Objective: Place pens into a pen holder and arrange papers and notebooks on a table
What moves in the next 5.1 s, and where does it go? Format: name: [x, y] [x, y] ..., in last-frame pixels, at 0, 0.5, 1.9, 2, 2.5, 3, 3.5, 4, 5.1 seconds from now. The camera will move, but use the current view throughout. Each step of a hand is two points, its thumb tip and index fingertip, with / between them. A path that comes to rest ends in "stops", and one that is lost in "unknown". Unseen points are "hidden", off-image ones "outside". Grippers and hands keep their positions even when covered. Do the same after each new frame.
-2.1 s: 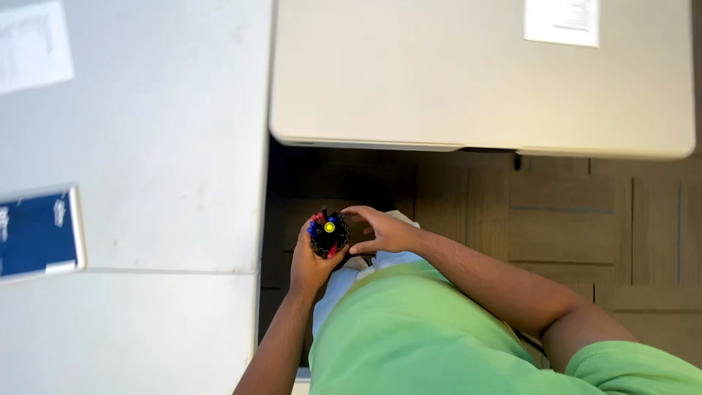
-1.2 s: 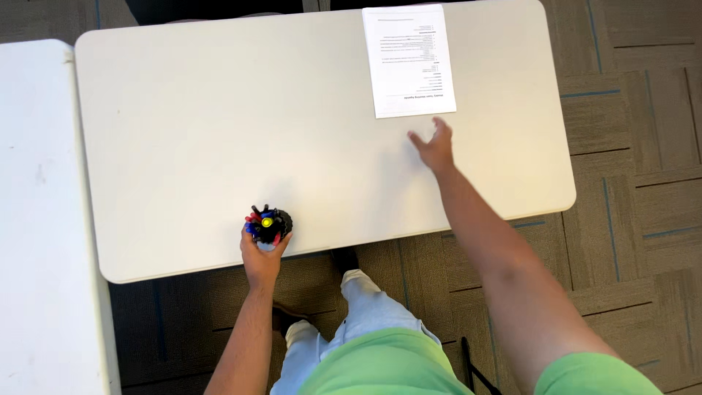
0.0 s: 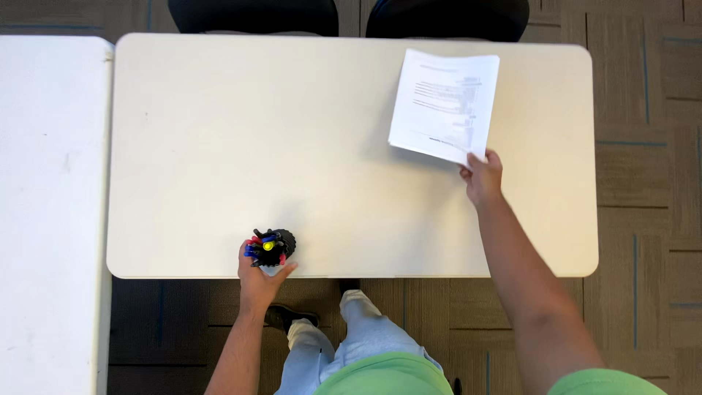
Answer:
black pen holder with pens: [271, 247] hidden outside outside hidden hidden hidden hidden hidden
stack of printed agenda papers: [444, 106] outside outside outside outside outside outside outside hidden
left hand: [296, 264]/[261, 243] outside/[176, 353] outside outside outside outside outside outside unknown
right hand: [469, 152]/[476, 146] [313, 309]/[319, 296] outside outside outside outside outside outside outside

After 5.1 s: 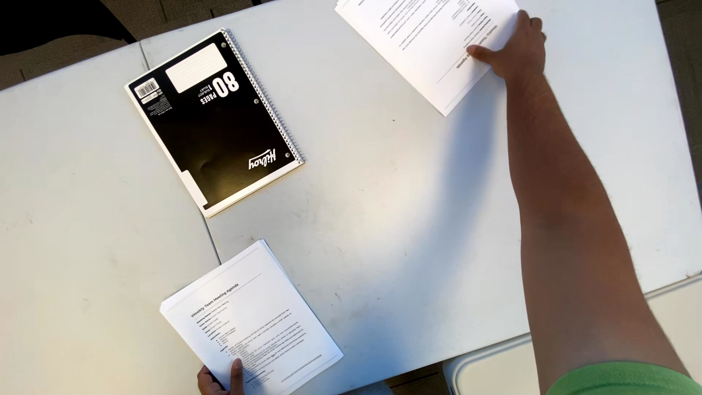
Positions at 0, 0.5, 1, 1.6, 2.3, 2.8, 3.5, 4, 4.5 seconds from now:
stack of printed agenda papers: hidden hidden [252, 326] [284, 324] stops
stack of printed agenda papers: [430, 38] [430, 43] [432, 42] [341, 213] outside outside outside outside outside
right hand: [469, 51]/[521, 20] [471, 59]/[525, 19] [476, 58]/[513, 25] [422, 231]/[434, 200] outside outside outside outside outside

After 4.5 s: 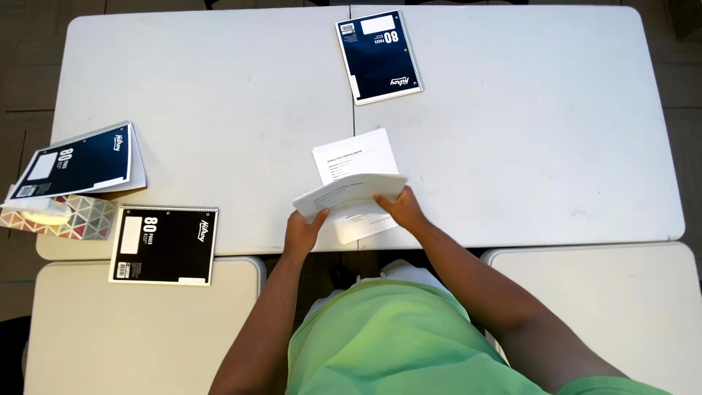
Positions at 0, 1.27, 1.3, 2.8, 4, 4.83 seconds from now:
stack of printed agenda papers: [350, 193] [371, 170] [372, 170] [377, 204] [324, 211] [325, 223]
left hand: [328, 210]/[321, 204] [346, 204]/[325, 206] [347, 204]/[326, 206] [351, 238]/[343, 235] [299, 218]/[295, 211] [305, 230]/[303, 227]
right hand: [374, 198]/[377, 188] [398, 190]/[402, 168] [397, 191]/[401, 167] [390, 191]/[394, 180] [348, 213]/[355, 200] [349, 219]/[356, 211]

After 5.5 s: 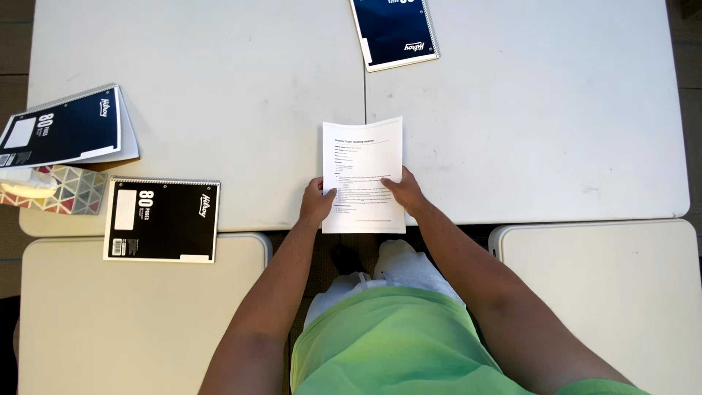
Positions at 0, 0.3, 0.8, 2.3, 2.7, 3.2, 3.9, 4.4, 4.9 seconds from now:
stack of printed agenda papers: [363, 177] [369, 159] [281, 253] stops
black Hilroy spiral notebook: [395, 30] [395, 30] [395, 30] [354, 153] [292, 250] [241, 351] [116, 352] [80, 327] [111, 379]
black Hilroy spiral notebook: [162, 219] [162, 219] [162, 219] [162, 219] [162, 219] [162, 219] [143, 226] [138, 224] [137, 236]
left hand: [337, 190]/[325, 180] [342, 181]/[325, 173] [352, 190]/[334, 167] [314, 162]/[305, 159] [273, 283]/[261, 281] [232, 372]/[227, 358] [189, 363]/[180, 370] [173, 348]/[164, 357] [202, 375]/[204, 382]
right hand: [380, 179]/[387, 170] [387, 171]/[404, 159] [412, 117]/[425, 103] [405, 162]/[392, 135] [338, 211]/[332, 201] [260, 279]/[241, 255] [183, 216]/[179, 181] [183, 209]/[179, 197] [176, 189]/[158, 182]

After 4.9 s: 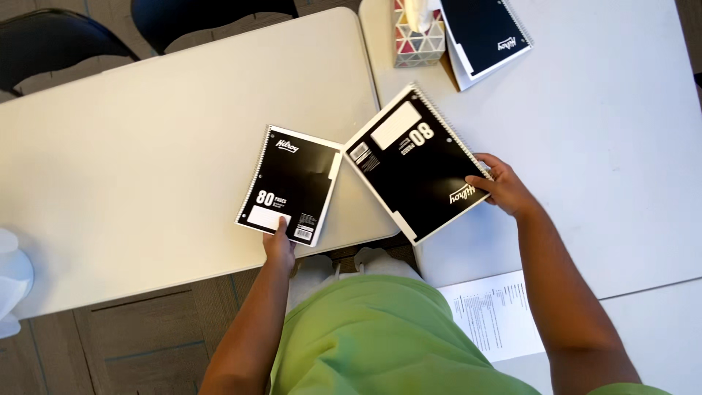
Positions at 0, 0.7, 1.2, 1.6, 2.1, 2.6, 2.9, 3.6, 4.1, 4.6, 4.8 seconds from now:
black Hilroy spiral notebook: [290, 184] [125, 248] [125, 248] hidden hidden hidden hidden hidden hidden hidden hidden
black Hilroy spiral notebook: [417, 162] [313, 207] [286, 189] [305, 195] [307, 193] [301, 196] [291, 219] stops
black Hilroy spiral notebook: [485, 35] [485, 35] [485, 35] [485, 35] [485, 35] [485, 35] [485, 35] [485, 35] [464, 37] [468, 28] [472, 33]
triangle-patterned tissue box: [418, 30] [418, 30] [418, 30] [418, 30] [418, 30] [418, 30] [418, 30] [376, 54] [375, 69] stops
left hand: [279, 218]/[270, 217] [263, 227]/[251, 204] [229, 199]/[234, 195] [262, 199]/[253, 185] [260, 194]/[256, 177] [257, 194]/[253, 177] [257, 197]/[242, 181] [352, 97]/[337, 86] [359, 110]/[342, 106] [366, 159]/[352, 155] [364, 157]/[352, 152]
right hand: [465, 177]/[467, 156] [284, 206]/[278, 194] [305, 188]/[329, 185] [321, 214]/[324, 210] [320, 215]/[328, 210] [330, 191]/[340, 194] [375, 94]/[416, 79] [357, 101]/[405, 82] [468, 74]/[503, 54] [494, 55]/[536, 36] [498, 65]/[527, 56]

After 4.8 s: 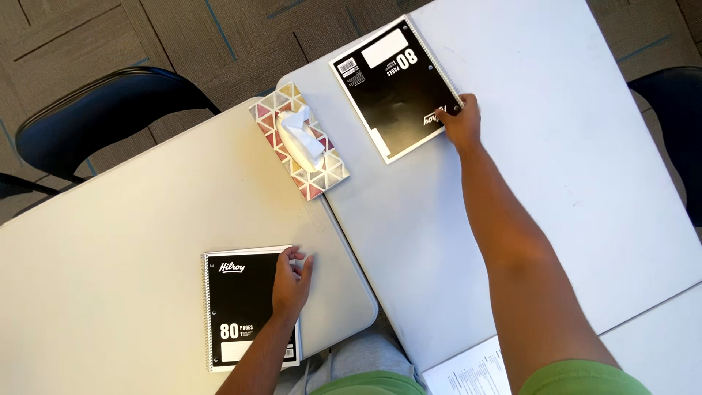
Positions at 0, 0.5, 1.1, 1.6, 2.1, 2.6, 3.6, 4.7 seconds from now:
black Hilroy spiral notebook: [396, 89] [396, 212] outside outside outside [218, 359] [229, 339] [223, 344]
left hand: [309, 257]/[296, 250] [298, 269]/[299, 263] [169, 357]/[166, 342] outside/[183, 389] [164, 389]/[168, 374] [209, 369]/[202, 353] [217, 366]/[203, 344] outside
right hand: [431, 116]/[458, 101] [436, 244]/[447, 242] [288, 315]/[294, 295] [267, 373]/[232, 368] [267, 352]/[277, 325] [267, 324]/[290, 299] [278, 329]/[295, 293] [235, 385]/[230, 365]

